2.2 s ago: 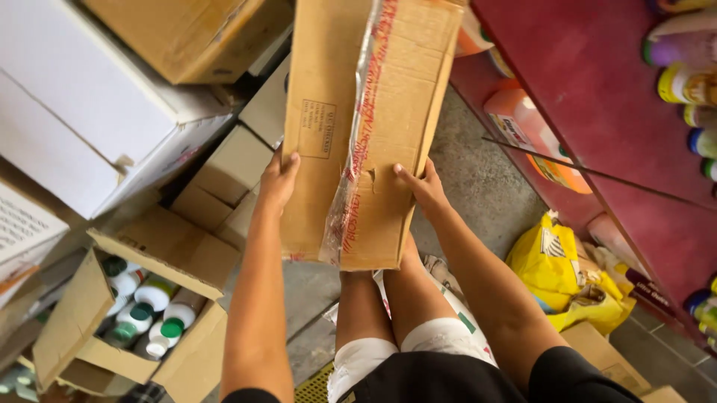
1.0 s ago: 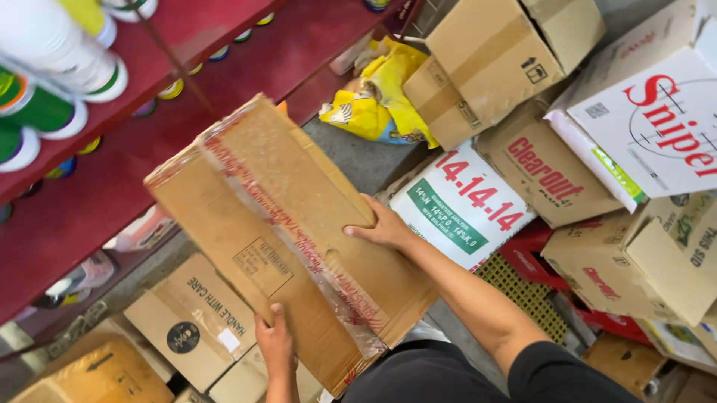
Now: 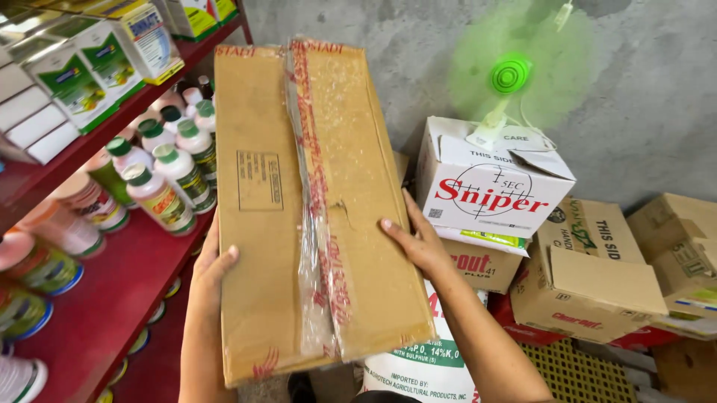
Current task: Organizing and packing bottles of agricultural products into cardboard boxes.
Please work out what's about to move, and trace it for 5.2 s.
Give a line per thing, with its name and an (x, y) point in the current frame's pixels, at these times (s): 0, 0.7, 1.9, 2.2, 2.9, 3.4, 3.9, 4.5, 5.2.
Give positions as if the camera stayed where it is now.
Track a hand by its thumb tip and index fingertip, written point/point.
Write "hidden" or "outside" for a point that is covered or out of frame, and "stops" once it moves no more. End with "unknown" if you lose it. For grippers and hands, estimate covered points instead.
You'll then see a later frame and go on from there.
brown cardboard box with red-printed tape: (314, 207) (364, 192) (355, 178) (355, 178) (355, 178) (355, 178) hidden hidden hidden
left hand: (236, 251)/(223, 206) (253, 122)/(279, 115) (304, 199)/(264, 165) (298, 255)/(263, 224) outside outside outside outside outside
right hand: (384, 222)/(404, 191) (425, 162)/(429, 153) (366, 211)/(408, 179) (347, 273)/(370, 233) outside outside outside outside outside

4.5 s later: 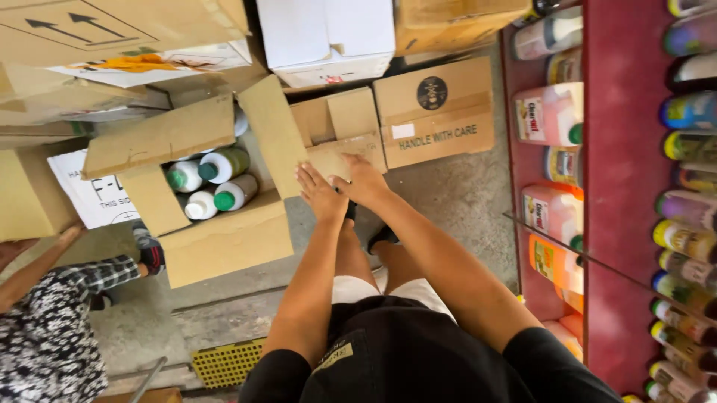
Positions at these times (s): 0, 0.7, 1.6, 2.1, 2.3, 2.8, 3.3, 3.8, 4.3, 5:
open cardboard box of bottles: (207, 185) (166, 163) (272, 156) (366, 130) (380, 133) (391, 129) (418, 105) (397, 88) (395, 98) (392, 107)
left hand: (342, 181)/(304, 165) (271, 172)/(239, 161) (355, 172)/(339, 159) (450, 147)/(439, 136) (462, 147)/(448, 136) (422, 117)/(401, 116) (378, 73)/(366, 35) (342, 82)/(355, 33) (312, 91)/(344, 46) (330, 68)/(288, 47)
right hand: (331, 178)/(344, 150) (244, 151)/(261, 150) (341, 145)/(354, 148) (441, 119)/(454, 121) (453, 120)/(463, 118) (487, 102)/(506, 97) (454, 154)/(467, 111) (433, 172)/(431, 135) (410, 132)/(402, 75) (403, 59)/outside

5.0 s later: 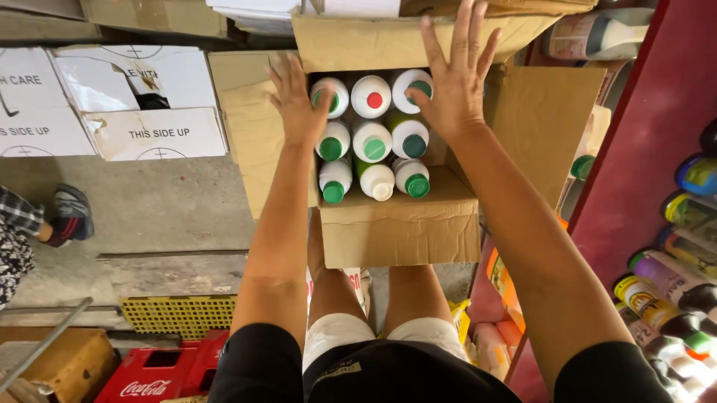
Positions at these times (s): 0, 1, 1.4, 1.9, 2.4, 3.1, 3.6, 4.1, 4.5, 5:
open cardboard box of bottles: (387, 146) (383, 139) (389, 132) (386, 127) (387, 141) (380, 140) (380, 143) (373, 166) stops
white bottle with orange-striped label and dark green cap: (411, 92) (411, 92) (411, 92) (411, 92) (411, 92) (411, 92) (411, 92) (406, 57) (468, 71) outside
left hand: (333, 88)/(292, 55) (387, 160)/(385, 132) (337, 96)/(304, 74) (311, 52)/(288, 54) (313, 57)/(298, 89) (304, 71)/(306, 59) (328, 74)/(322, 62) (398, 104)/(389, 86) (396, 136)/(394, 125) (433, 254)/(462, 268)
right hand: (409, 97)/(429, 23) (395, 175)/(400, 149) (421, 109)/(472, 61) (460, 57)/(482, 46) (466, 43)/(493, 15) (407, 63)/(413, 41) (392, 81)/(403, 55) (403, 105)/(397, 72) (440, 132)/(462, 104) outside

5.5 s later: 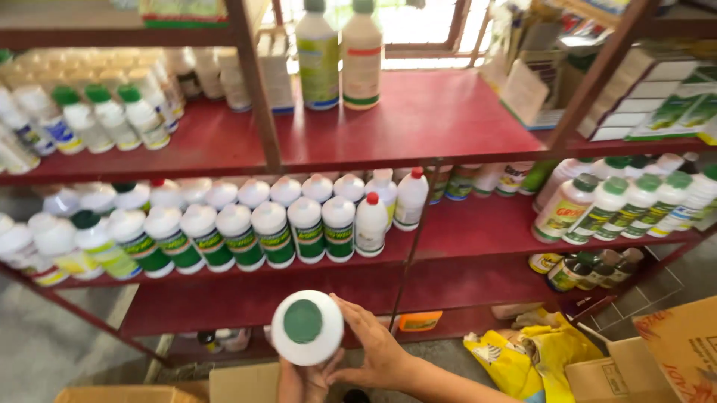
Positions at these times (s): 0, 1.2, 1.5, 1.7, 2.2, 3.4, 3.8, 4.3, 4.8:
white bottle with orange-striped label and dark green cap: (307, 329) (504, 85) (467, 81) (456, 80) (449, 81) (424, 63) (426, 55) stops
left hand: (281, 337)/(311, 323) (466, 133)/(455, 105) (442, 127)/(432, 98) (433, 127)/(422, 99) (428, 124)/(423, 107) (406, 100)/(398, 106) (414, 106)/(405, 96) (420, 111)/(407, 86) (420, 111)/(410, 86)
right hand: (327, 389)/(331, 303) (479, 145)/(483, 109) (455, 133)/(462, 102) (443, 132)/(457, 95) (438, 129)/(455, 86) (416, 100)/(430, 70) (421, 92)/(428, 60) (424, 89)/(436, 54) (425, 86)/(431, 52)

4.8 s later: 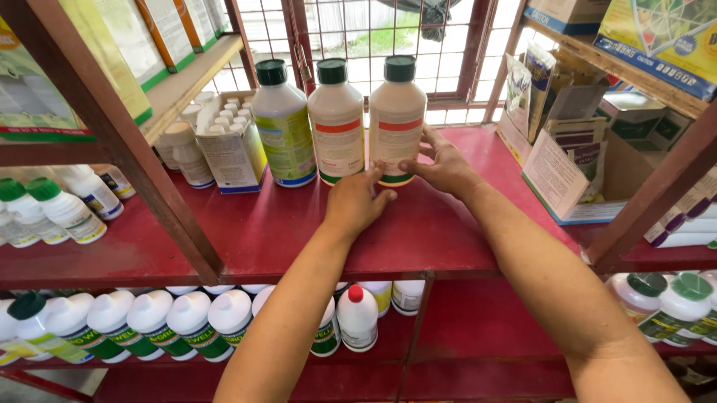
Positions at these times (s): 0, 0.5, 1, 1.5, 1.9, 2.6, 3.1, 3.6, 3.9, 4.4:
white bottle with orange-striped label and dark green cap: (397, 123) (468, 132) stops
left hand: (394, 198)/(384, 164) (376, 189)/(365, 155) (259, 386)/(226, 363) outside outside outside outside outside outside outside
right hand: (400, 168)/(412, 121) (392, 166)/(441, 93) (298, 375)/(308, 292) outside outside outside outside outside outside outside

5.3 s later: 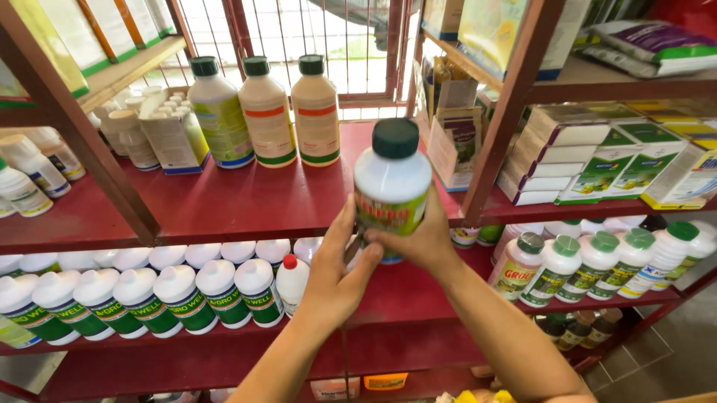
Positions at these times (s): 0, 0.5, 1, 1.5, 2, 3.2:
white bottle with lime-green label and dark green cap: (392, 190) (371, 150) (374, 145) (372, 150) (365, 123) (381, 112)
left hand: (376, 247)/(351, 196) (366, 197)/(339, 150) (359, 181)/(336, 139) (353, 154)/(311, 127) (349, 152)/(308, 126) (345, 139)/(304, 116)
right hand: (367, 237)/(404, 165) (352, 184)/(389, 144) (372, 199)/(387, 146) (367, 193)/(390, 140) (350, 162)/(378, 122) (362, 143)/(405, 117)

